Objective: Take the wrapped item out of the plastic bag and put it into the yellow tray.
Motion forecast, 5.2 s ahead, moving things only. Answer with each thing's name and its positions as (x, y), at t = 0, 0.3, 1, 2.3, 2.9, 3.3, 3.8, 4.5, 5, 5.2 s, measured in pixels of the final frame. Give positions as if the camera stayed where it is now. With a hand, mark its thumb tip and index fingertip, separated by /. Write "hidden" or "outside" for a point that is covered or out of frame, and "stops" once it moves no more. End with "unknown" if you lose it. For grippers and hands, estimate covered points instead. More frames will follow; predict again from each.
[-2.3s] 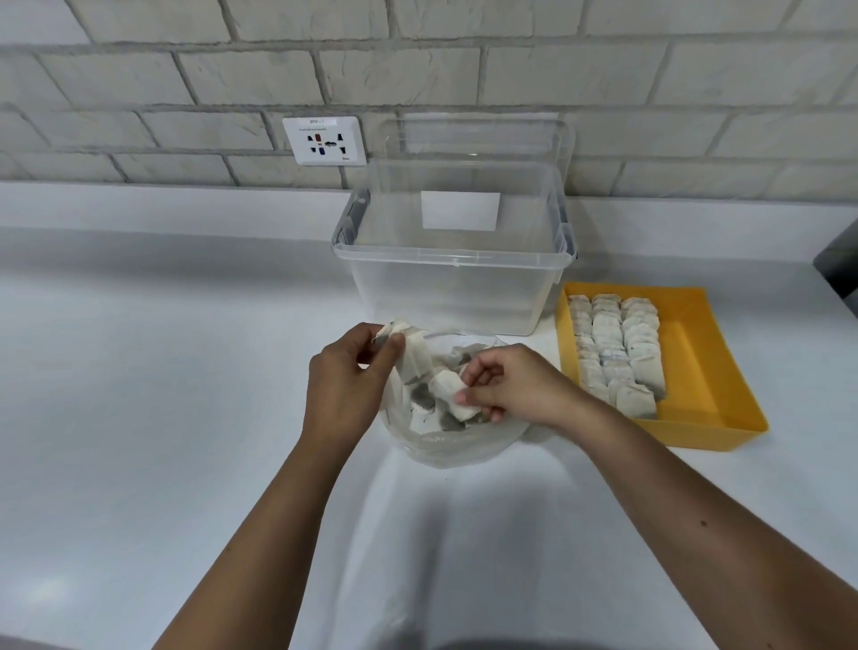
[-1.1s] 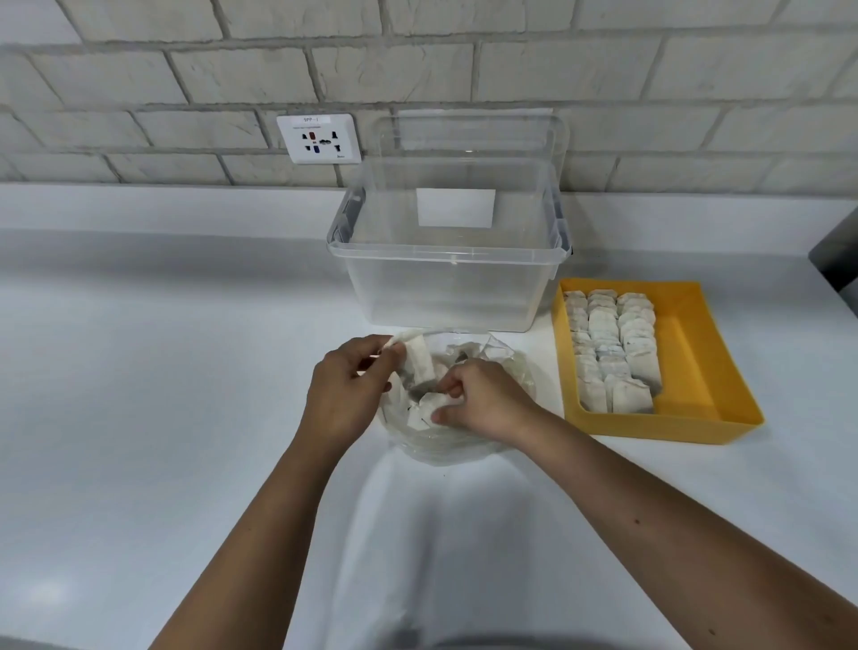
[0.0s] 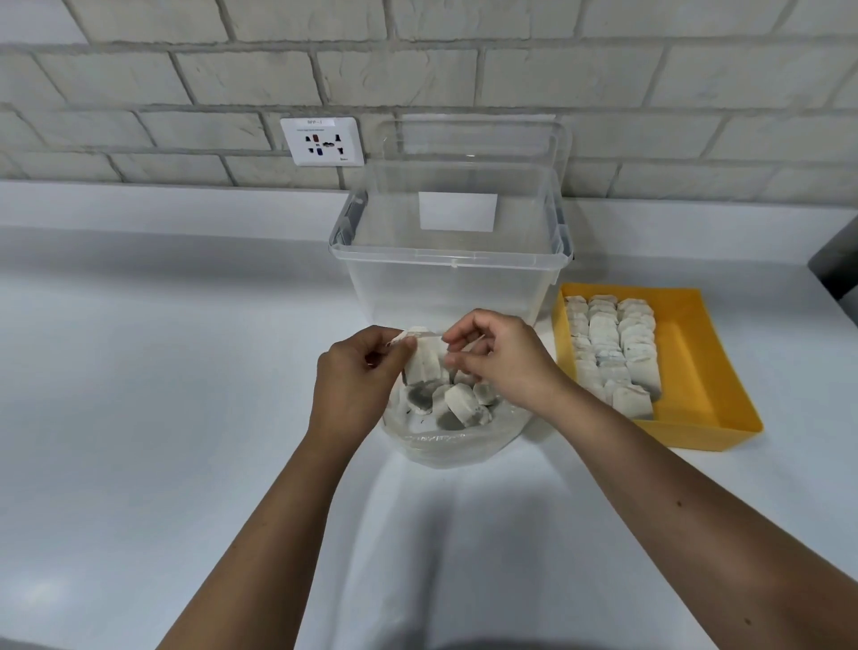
bunch of white tea bags: (424, 365) (420, 370) (443, 376) (414, 373) (523, 374) (596, 373) (588, 371) (622, 384) (598, 379) (598, 378)
white tea bag: hidden hidden hidden (442, 412) (612, 384) (669, 390) (644, 378) (652, 380) (659, 382) hidden
white tea bag: hidden hidden hidden hidden hidden hidden hidden hidden (687, 374) (660, 391)
left hand: (407, 338)/(414, 343) (404, 344)/(409, 353) (427, 348)/(437, 355) (395, 350)/(401, 346) (508, 358)/(515, 356) (590, 353)/(585, 349) (579, 353)/(575, 349) (608, 366)/(610, 364) (588, 357)/(588, 359) (587, 357)/(587, 362)
right hand: (446, 359)/(448, 343) (464, 403)/(447, 379) (450, 360)/(447, 349) (444, 410)/(450, 401) (632, 372)/(636, 367) (676, 374)/(675, 376) (655, 365)/(656, 367) (646, 363)/(650, 362) (696, 349)/(701, 353) (665, 383)/(669, 385)

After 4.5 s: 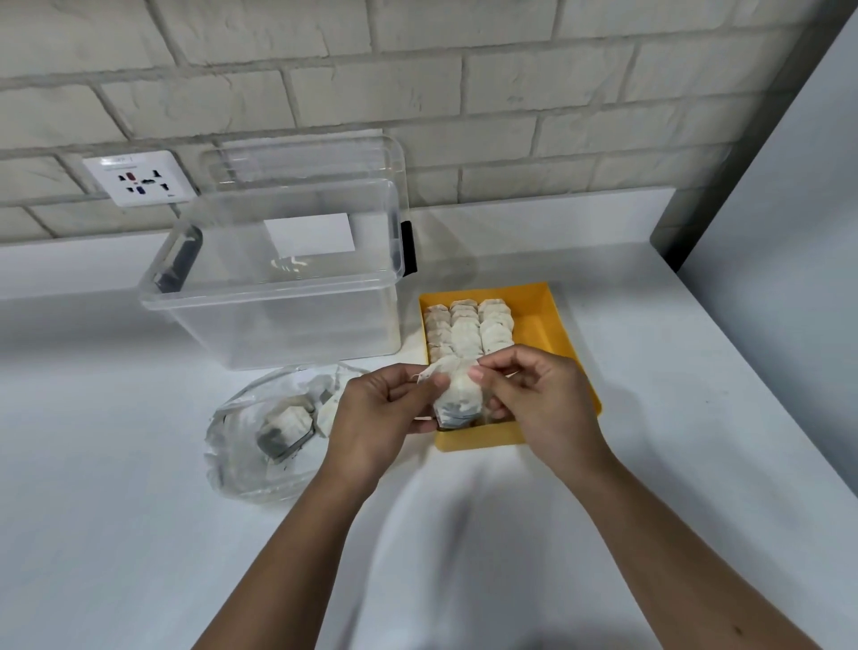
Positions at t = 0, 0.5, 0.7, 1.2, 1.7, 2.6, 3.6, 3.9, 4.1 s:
bunch of white tea bags: (456, 395) (437, 393) (439, 392) (438, 394) (457, 395) (440, 398) (455, 393) (448, 399) (446, 398)
white tea bag: hidden (529, 371) (518, 388) (512, 386) hidden hidden hidden hidden hidden
white tea bag: hidden hidden hidden hidden hidden hidden (486, 370) (532, 374) (529, 394)
left hand: (442, 379)/(445, 377) (423, 374)/(428, 375) (424, 373)/(428, 377) (425, 376)/(427, 379) (442, 383)/(444, 378) (430, 383)/(433, 382) (447, 382)/(443, 386) (436, 380)/(437, 378) (435, 380)/(437, 377)
right hand: (474, 370)/(479, 368) (532, 344)/(536, 348) (521, 379)/(525, 381) (514, 363)/(523, 361) (463, 372)/(474, 370) (526, 375)/(529, 381) (499, 350)/(503, 349) (545, 355)/(546, 360) (540, 377)/(541, 380)

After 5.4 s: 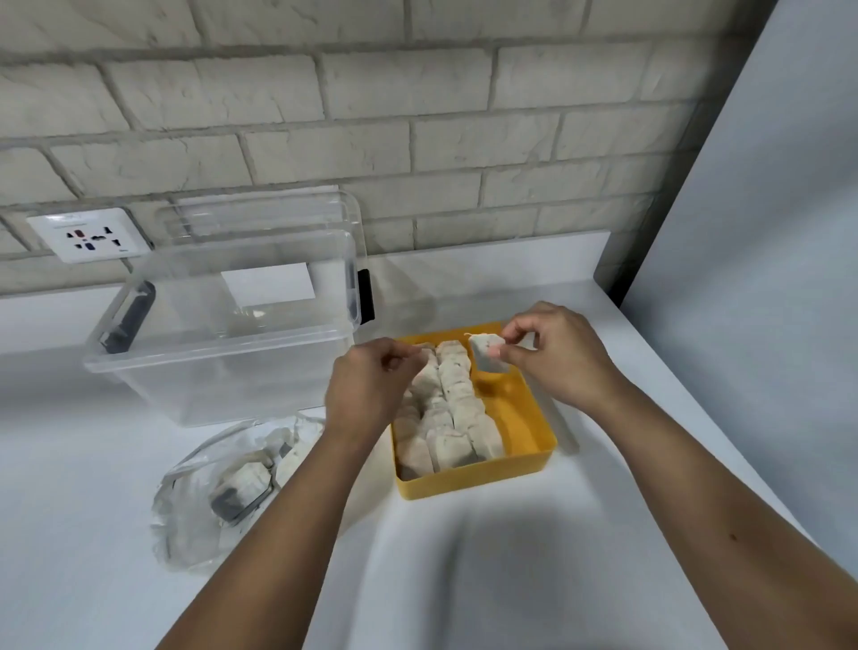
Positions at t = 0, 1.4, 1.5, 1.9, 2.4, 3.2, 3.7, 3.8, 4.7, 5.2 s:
bunch of white tea bags: hidden hidden hidden hidden (239, 490) (242, 490) (180, 480) (172, 483) (223, 469) (165, 472)
left hand: (422, 352)/(420, 354) (394, 391)/(386, 375) (386, 387)/(380, 373) (292, 426)/(293, 419) (210, 479)/(228, 465) (240, 486)/(218, 510) (171, 467)/(178, 476) (164, 470)/(170, 475) (196, 464)/(219, 457) (153, 461)/(162, 458)
right hand: (489, 346)/(499, 346) (502, 335)/(508, 323) (503, 330)/(506, 318) (377, 399)/(385, 391) (265, 481)/(258, 471) (266, 487)/(265, 469) (282, 454)/(270, 460) (278, 455)/(267, 460) (231, 474)/(240, 472) (243, 487)/(240, 480)

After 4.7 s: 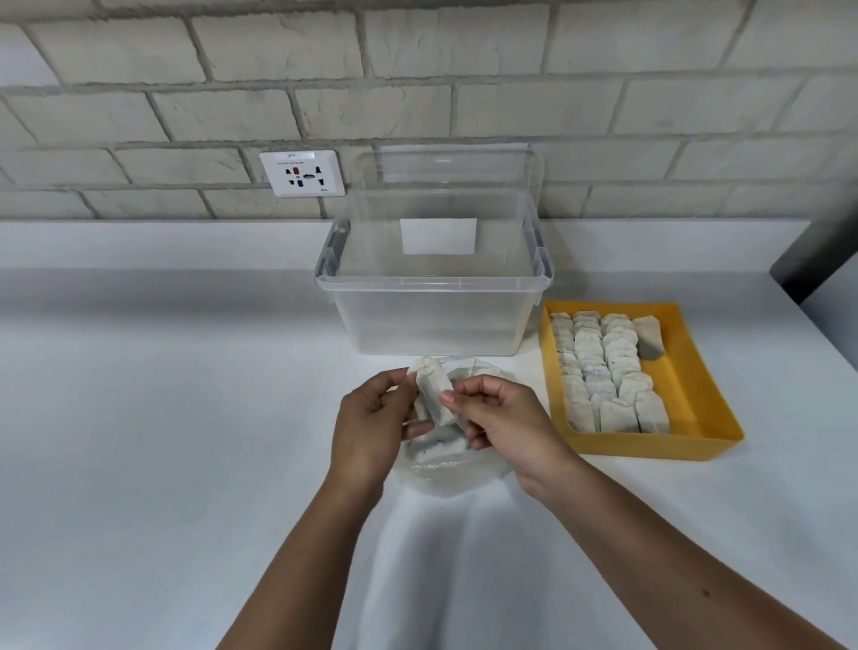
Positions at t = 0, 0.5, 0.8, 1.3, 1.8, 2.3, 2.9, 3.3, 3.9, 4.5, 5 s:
bunch of white tea bags: (433, 391) (383, 384) (372, 385) (398, 391) (431, 410) (435, 400) (421, 414) (420, 417) (413, 414) (429, 403) (445, 388)
white tea bag: hidden hidden hidden hidden hidden hidden (474, 417) (477, 414) (490, 410) (461, 388) (474, 391)
left hand: (413, 382)/(431, 380) (374, 373)/(383, 372) (359, 375)/(368, 373) (384, 375)/(397, 375) (411, 393)/(429, 401) (418, 382)/(435, 382) (416, 392)/(417, 413) (413, 397)/(416, 415) (403, 393)/(409, 406) (412, 390)/(433, 395) (447, 385)/(456, 397)
right hand: (440, 397)/(446, 397) (427, 413)/(423, 406) (410, 415)/(410, 403) (446, 391)/(442, 395) (445, 375)/(438, 390) (439, 387)/(445, 382) (476, 419)/(475, 401) (484, 410)/(484, 413) (478, 403)/(477, 400) (466, 405)/(451, 400) (484, 393)/(469, 398)

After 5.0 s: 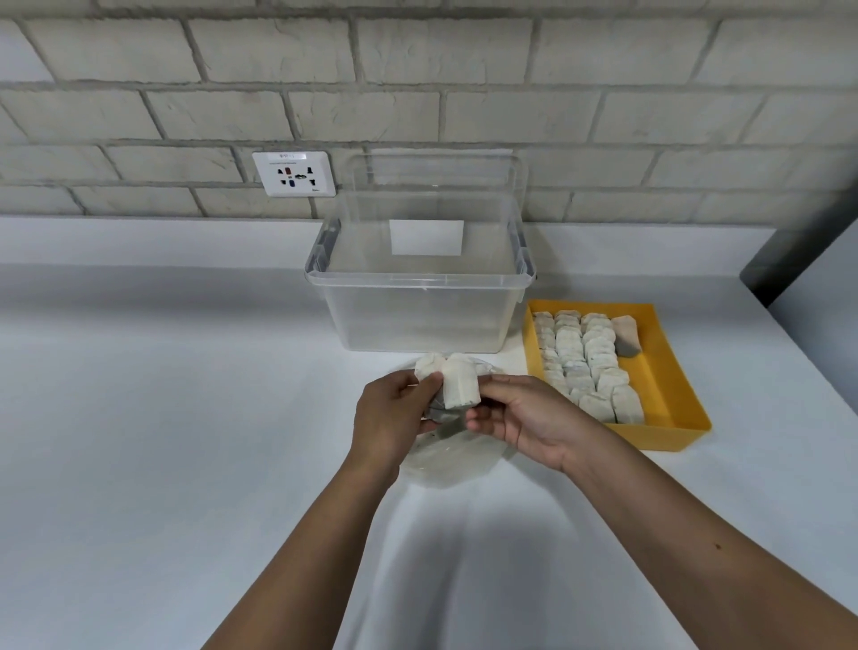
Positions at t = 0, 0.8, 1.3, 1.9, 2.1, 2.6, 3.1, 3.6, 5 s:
bunch of white tea bags: (432, 379) (581, 371) (593, 367) (591, 365) (592, 366) (614, 373) (595, 372) (592, 376) (613, 382)
white tea bag: (460, 382) (672, 372) (636, 345) (633, 341) (659, 324) (659, 324) (659, 324) hidden hidden
white tea bag: hidden hidden hidden hidden hidden hidden (681, 340) (640, 349) (657, 322)
left hand: (434, 377)/(443, 388) (579, 346)/(575, 368) (588, 346)/(592, 364) (586, 350)/(592, 365) (588, 347)/(588, 363) (616, 352)/(616, 363) (591, 359)/(596, 363) (589, 363)/(589, 367) (606, 362)/(607, 366)
right hand: (469, 384)/(455, 389) (658, 361)/(666, 360) (629, 326)/(633, 322) (626, 321)/(636, 311) (628, 308)/(633, 296) (613, 353)/(623, 352) (676, 331)/(672, 327) (638, 339)/(643, 342) (611, 355)/(614, 342)

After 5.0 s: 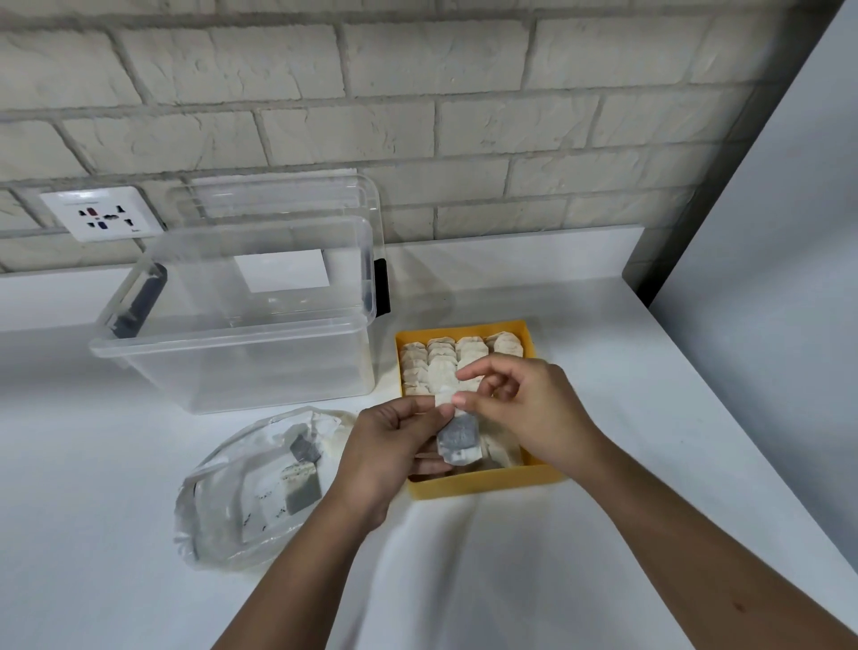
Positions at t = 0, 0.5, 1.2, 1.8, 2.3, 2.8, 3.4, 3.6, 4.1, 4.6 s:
bunch of white tea bags: (459, 430) (452, 427) (443, 429) (444, 431) (444, 423) (438, 423) (442, 426) (442, 427) (445, 422) (476, 408)
white tea bag: hidden hidden hidden hidden hidden (537, 417) (521, 388) (521, 383) (518, 376) hidden
left hand: (450, 408)/(456, 410) (452, 431)/(444, 407) (434, 424)/(435, 413) (433, 414)/(440, 416) (436, 405)/(435, 410) (440, 405)/(428, 417) (442, 405)/(431, 422) (443, 407)/(433, 422) (441, 400)/(447, 409) (465, 391)/(466, 388)
right hand: (452, 400)/(457, 383) (522, 361)/(530, 362) (515, 369)/(522, 372) (515, 356)/(524, 354) (458, 387)/(465, 375) (525, 411)/(538, 405) (508, 396)/(522, 365) (509, 393)/(521, 361) (509, 363)/(514, 353) (475, 391)/(490, 379)

